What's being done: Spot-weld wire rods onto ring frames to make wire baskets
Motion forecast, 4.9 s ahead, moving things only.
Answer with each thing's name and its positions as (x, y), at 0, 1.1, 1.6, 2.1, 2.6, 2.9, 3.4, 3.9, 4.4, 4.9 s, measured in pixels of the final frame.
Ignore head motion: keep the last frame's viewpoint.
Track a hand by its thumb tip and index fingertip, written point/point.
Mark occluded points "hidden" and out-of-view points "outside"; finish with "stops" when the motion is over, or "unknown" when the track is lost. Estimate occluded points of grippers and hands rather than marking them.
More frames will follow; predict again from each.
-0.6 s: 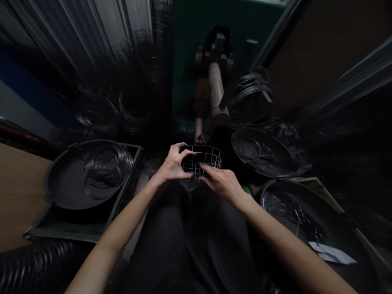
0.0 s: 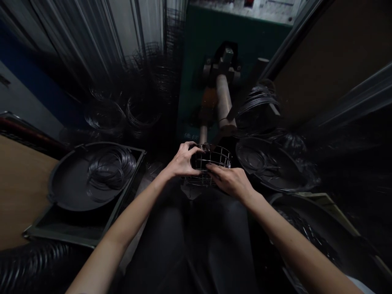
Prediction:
round wire basket: (208, 165) (206, 160) (204, 146) (203, 156) (202, 168) (201, 177) (207, 175) (209, 167) (205, 168) (203, 162)
short wire rods: hidden hidden hidden (294, 233) (305, 231) (240, 207) (207, 178) (208, 165) (208, 163) hidden
left hand: (200, 173)/(203, 154) (204, 155)/(201, 135) (194, 166)/(184, 135) unknown
right hand: (211, 173)/(205, 165) (226, 156)/(226, 154) (292, 241)/(295, 243) (291, 236)/(293, 234) (297, 226)/(292, 222) (233, 210)/(232, 205) (211, 187)/(205, 178) (214, 173)/(207, 167) (213, 171)/(207, 165) (218, 158)/(217, 159)

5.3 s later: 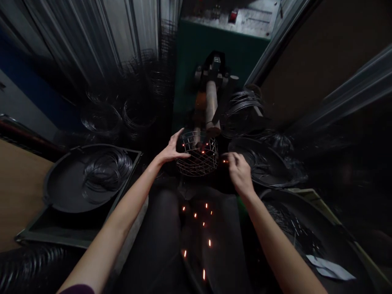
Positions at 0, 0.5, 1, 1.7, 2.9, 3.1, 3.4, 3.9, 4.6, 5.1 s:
round wire basket: (197, 153) (191, 159) (198, 168) (200, 164) (197, 160) (196, 156) (196, 151) (195, 152) (198, 152) (201, 177)
short wire rods: hidden hidden hidden hidden hidden hidden hidden hidden (275, 229) (209, 184)
left hand: (190, 157)/(185, 132) (183, 166)/(173, 143) (194, 177)/(194, 160) (196, 170)/(195, 157) (189, 160)/(189, 139) (190, 157)/(189, 135) (190, 155)/(188, 129) (183, 164)/(176, 138) (186, 164)/(177, 137) (195, 187)/(199, 170)
right hand: (228, 153)/(222, 157) (225, 206)/(221, 201) (199, 178)/(196, 168) (207, 172)/(200, 165) (209, 157)/(209, 157) (209, 154)/(210, 154) (223, 161)/(223, 158) (259, 227)/(262, 224) (275, 228)/(278, 230) (210, 188)/(207, 187)

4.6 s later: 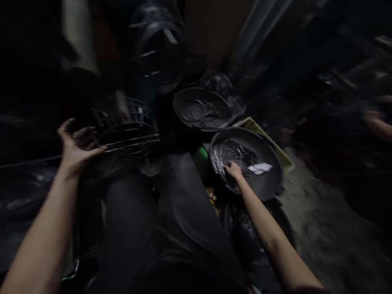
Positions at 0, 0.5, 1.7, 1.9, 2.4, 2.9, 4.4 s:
round wire basket: (122, 131) (131, 162) (123, 150) (121, 147) (119, 136) (119, 134) (124, 146)
short wire rods: (226, 166) (143, 166) (130, 143) hidden hidden hidden hidden
left hand: (109, 154)/(79, 122) (131, 175)/(127, 154) (121, 155)/(113, 132) (121, 149)/(111, 125) (118, 134)/(107, 111) (105, 153)/(79, 129) (122, 157)/(115, 133)
right hand: (226, 165)/(228, 166) (143, 170)/(143, 169) (131, 148)/(130, 143) (132, 139)/(138, 138) (128, 122)/(139, 116) (183, 183)/(181, 184) (135, 151)/(126, 146)

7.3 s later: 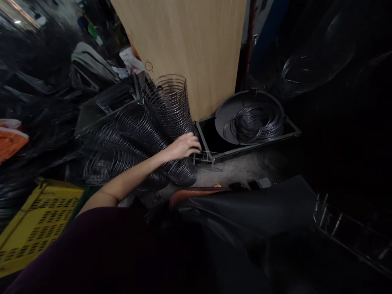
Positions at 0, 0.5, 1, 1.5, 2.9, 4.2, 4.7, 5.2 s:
round wire basket frame with grid base: hidden hidden (302, 241) (354, 252) (384, 266) outside outside (375, 265)
thin wire ring: hidden hidden hidden hidden hidden (262, 120) (283, 129) (325, 147)
left hand: (200, 149)/(199, 151) (165, 174)/(167, 176) (290, 183)/(295, 176) outside (377, 218)/(388, 208) (266, 134)/(259, 132) unknown

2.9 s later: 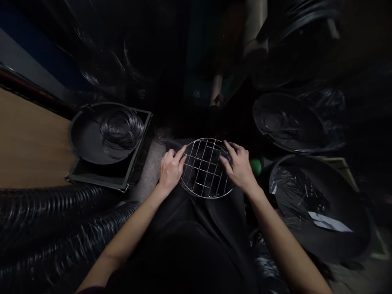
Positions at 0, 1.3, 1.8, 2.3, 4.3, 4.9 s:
round wire basket frame with grid base: (206, 168) (204, 161) (204, 161) (206, 170) (197, 167) (206, 173)
thin wire ring: hidden (121, 134) (130, 136) (146, 139) hidden hidden
left hand: (185, 157)/(184, 147) (135, 141)/(130, 143) unknown

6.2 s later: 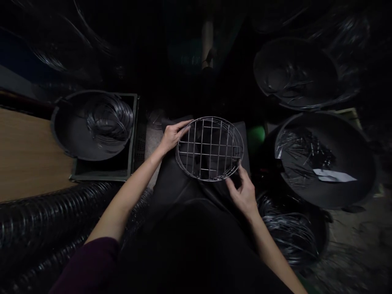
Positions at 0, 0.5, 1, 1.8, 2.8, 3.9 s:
round wire basket frame with grid base: (209, 149) (209, 150) (208, 144) hidden (213, 132) (211, 79)
short wire rods: hidden hidden hidden (307, 151) (220, 141) (210, 84)
left hand: (191, 128)/(193, 121) (187, 124)/(190, 119) (202, 121)/(199, 101) unknown
right hand: (226, 177)/(236, 160) (213, 179)/(239, 159) (226, 170)/(242, 146) (301, 150)/(301, 148) (224, 146)/(220, 145) (217, 94)/(207, 89)

